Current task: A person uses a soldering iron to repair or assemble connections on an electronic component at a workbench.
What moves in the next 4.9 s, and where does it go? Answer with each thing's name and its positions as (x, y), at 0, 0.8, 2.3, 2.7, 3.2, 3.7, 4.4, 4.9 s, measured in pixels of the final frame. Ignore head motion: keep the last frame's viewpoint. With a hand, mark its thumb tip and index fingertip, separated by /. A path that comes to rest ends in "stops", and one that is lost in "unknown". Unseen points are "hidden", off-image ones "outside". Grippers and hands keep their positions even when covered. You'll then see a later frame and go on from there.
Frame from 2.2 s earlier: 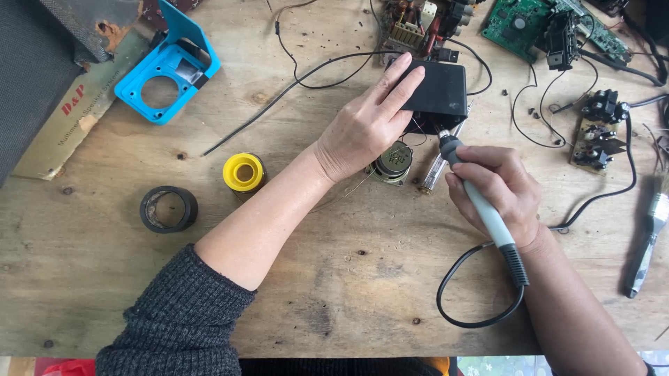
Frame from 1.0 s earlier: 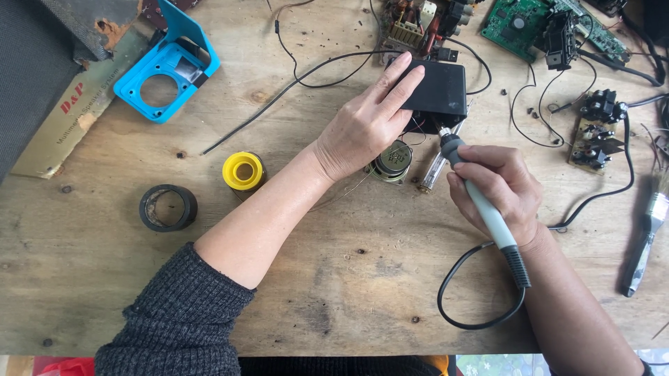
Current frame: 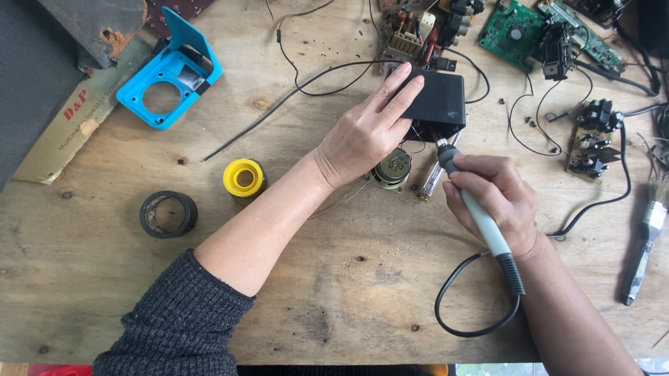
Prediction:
left hand: (402, 104)/(403, 109) (403, 105)/(394, 124) (401, 102)/(411, 89) (400, 104)/(395, 119) (401, 104)/(396, 119) (399, 103)/(394, 119) (399, 102)/(394, 121) (399, 103)/(404, 96)
right hand: (447, 181)/(456, 176) (448, 179)/(455, 174) (454, 194)/(454, 189) stops

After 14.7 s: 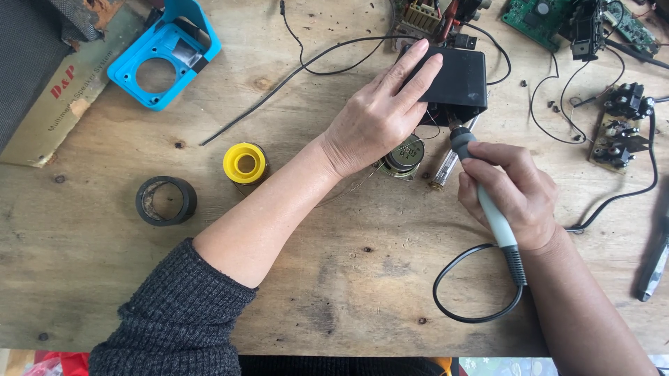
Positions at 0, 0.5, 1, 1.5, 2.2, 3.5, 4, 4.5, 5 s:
grey soldering iron: (488, 200) (490, 202) (492, 204) (492, 205) (492, 205) (498, 205) (496, 204) (501, 208) (495, 204)
right hand: (465, 172)/(468, 166) (468, 174)/(469, 167) (469, 174)/(470, 168) (467, 175)/(469, 169) (471, 176)/(472, 169) stops

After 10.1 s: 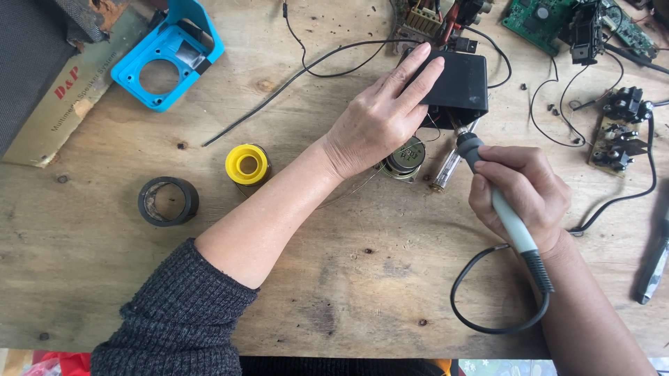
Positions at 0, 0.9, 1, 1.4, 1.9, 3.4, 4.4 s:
grey soldering iron: (503, 205) (539, 192) (549, 186) (539, 182) (529, 193) (519, 201) (513, 199)
left hand: (417, 88)/(431, 70) (418, 87)/(429, 73) (417, 86)/(421, 88) (418, 87)/(422, 86) (416, 86)/(431, 64) stops
right hand: (480, 173)/(482, 168) (521, 161)/(517, 157) (531, 156)/(530, 155) (523, 150)/(522, 151) (511, 161)/(506, 160) (501, 168)/(499, 164) (495, 170)/(493, 161)

